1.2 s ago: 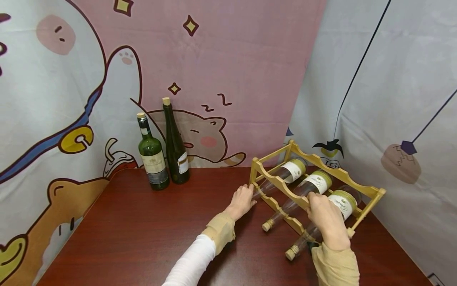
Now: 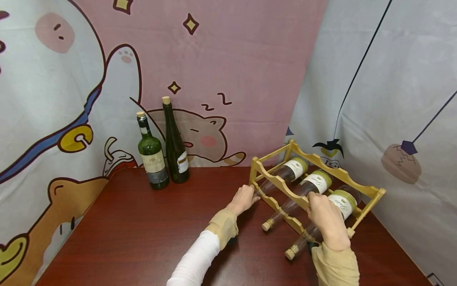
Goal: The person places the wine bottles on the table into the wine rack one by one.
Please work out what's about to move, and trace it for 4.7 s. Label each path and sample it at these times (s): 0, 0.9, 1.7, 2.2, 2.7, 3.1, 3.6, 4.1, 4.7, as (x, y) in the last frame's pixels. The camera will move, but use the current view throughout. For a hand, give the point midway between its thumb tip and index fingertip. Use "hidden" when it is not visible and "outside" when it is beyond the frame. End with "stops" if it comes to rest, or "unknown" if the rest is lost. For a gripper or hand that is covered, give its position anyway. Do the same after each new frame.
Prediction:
left hand: (259, 198) (260, 198) (249, 182) (215, 153) (180, 129) (172, 123) (169, 117) stops

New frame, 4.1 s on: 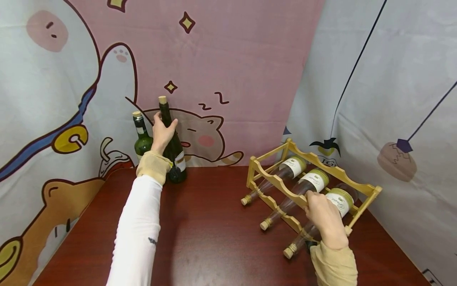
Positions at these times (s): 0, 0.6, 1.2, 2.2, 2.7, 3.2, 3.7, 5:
tall slender dark green wine bottle: (173, 148) (172, 149) (175, 152) (175, 154) (174, 155) (173, 154) (172, 157) (178, 175)
left hand: (170, 114) (169, 117) (176, 119) (174, 120) (170, 122) (165, 121) (160, 125) (147, 151)

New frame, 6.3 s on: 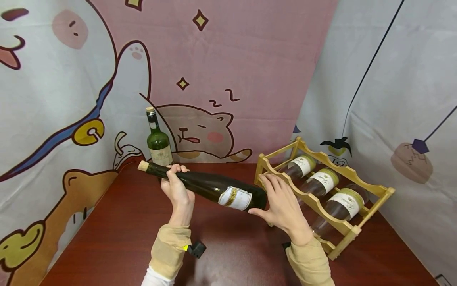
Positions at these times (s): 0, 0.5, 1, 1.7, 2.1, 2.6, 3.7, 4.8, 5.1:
tall slender dark green wine bottle: (213, 188) (220, 190) (223, 191) (228, 191) (233, 189) (241, 185) (240, 189) (240, 191) (241, 192)
left hand: (176, 166) (182, 170) (184, 171) (189, 172) (195, 170) (219, 195) (213, 178) (202, 189) (203, 193)
right hand: (257, 194) (251, 198) (249, 200) (254, 198) (260, 197) (268, 194) (267, 196) stops

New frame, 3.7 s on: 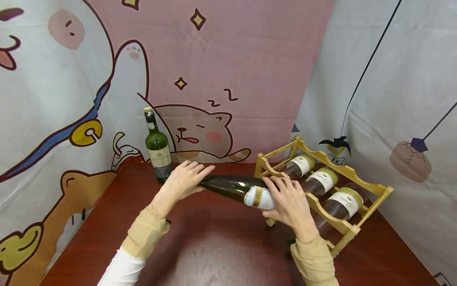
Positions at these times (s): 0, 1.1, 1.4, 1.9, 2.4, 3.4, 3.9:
tall slender dark green wine bottle: (239, 189) (239, 191) (240, 192) (242, 192) (246, 189) (274, 186) (292, 185)
left hand: (212, 179) (201, 189) (202, 193) (203, 196) (205, 196) (232, 201) (253, 204)
right hand: (266, 196) (266, 196) (266, 197) (268, 196) (309, 192) (347, 225) (349, 226)

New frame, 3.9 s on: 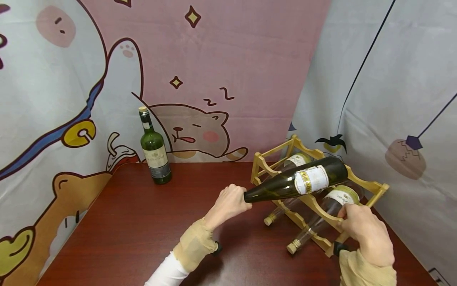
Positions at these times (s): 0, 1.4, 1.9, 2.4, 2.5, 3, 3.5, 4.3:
tall slender dark green wine bottle: (289, 184) (336, 179) (346, 182) (348, 185) (347, 185) (348, 188) stops
left hand: (250, 204) (300, 214) (312, 219) (319, 223) (320, 224) (324, 224) unknown

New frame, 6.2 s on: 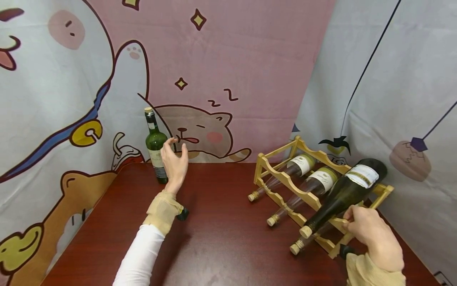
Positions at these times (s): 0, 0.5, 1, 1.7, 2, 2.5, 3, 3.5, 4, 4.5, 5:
green wine bottle with cream and gray label: (157, 149) (157, 149) (160, 148) (161, 149) (161, 150) (162, 151) (161, 151) (161, 152) (166, 155) (173, 160) (183, 168)
left hand: (181, 141) (159, 134) (155, 130) (155, 125) (155, 126) (156, 126) (154, 128) (155, 130) (156, 134) (161, 142) (166, 152)
right hand: (350, 225) (350, 225) (351, 225) (350, 225) (350, 224) (350, 224) (344, 212) (326, 191) (291, 187) (271, 189) (259, 191)

